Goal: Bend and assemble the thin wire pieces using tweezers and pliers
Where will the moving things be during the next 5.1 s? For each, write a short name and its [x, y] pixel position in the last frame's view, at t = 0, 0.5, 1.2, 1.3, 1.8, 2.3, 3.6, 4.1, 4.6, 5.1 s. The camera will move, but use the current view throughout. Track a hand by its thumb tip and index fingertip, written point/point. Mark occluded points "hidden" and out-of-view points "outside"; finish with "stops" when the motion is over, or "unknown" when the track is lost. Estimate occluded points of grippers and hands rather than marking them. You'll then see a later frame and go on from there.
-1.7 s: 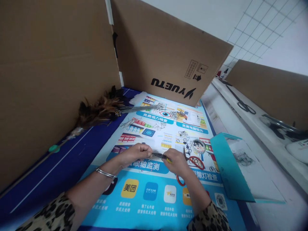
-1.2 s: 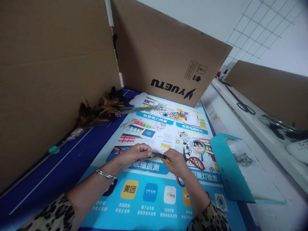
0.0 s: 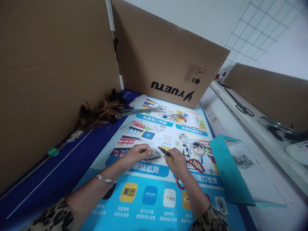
right hand: [166, 157]/[167, 154] [166, 158]/[165, 156] [167, 157]/[166, 154] [166, 157]/[165, 154] [165, 158]/[164, 155] [164, 159]/[165, 158] [169, 155]/[168, 153] [165, 156]/[164, 157] [162, 162]/[162, 161] [165, 160]/[165, 158]

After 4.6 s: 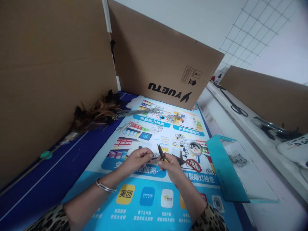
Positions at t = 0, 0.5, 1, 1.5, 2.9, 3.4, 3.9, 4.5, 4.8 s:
left hand: [153, 155]/[152, 158] [153, 154]/[152, 158] [153, 155]/[153, 158] [155, 156]/[153, 159] [155, 165]/[151, 163] [154, 162]/[154, 161] [155, 161]/[158, 163] [154, 157]/[153, 161] [153, 155]/[152, 158]
right hand: [159, 162]/[159, 161] [162, 160]/[162, 159] [164, 157]/[163, 157] [164, 157]/[163, 157] [163, 157]/[161, 159] [164, 156]/[162, 157] [164, 156]/[161, 157] [163, 157]/[161, 157] [160, 161]/[160, 157]

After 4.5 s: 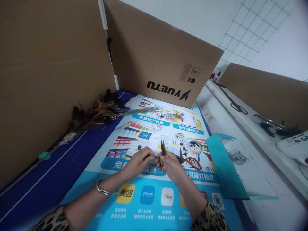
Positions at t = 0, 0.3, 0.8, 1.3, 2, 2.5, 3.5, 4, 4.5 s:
right hand: [163, 156]/[160, 156] [160, 160]/[159, 156] [159, 159]/[159, 157] [159, 160]/[160, 155] [159, 162]/[158, 159] [158, 166]/[156, 160] [158, 161]/[157, 160] [158, 162]/[157, 161] [158, 163]/[158, 157]

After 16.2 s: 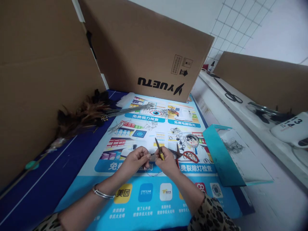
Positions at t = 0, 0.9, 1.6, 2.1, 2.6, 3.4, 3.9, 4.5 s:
left hand: [151, 155]/[148, 157] [148, 158]/[147, 161] [149, 157]/[149, 158] [149, 155]/[148, 156] [146, 150]/[144, 152] [148, 154]/[150, 151] [145, 151]/[146, 153] [147, 154]/[148, 155]
right hand: [158, 158]/[156, 155] [155, 158]/[155, 155] [156, 159]/[155, 155] [156, 158]/[155, 155] [156, 156]/[156, 153] [161, 152]/[161, 150] [159, 153]/[159, 152] [159, 153]/[158, 152]

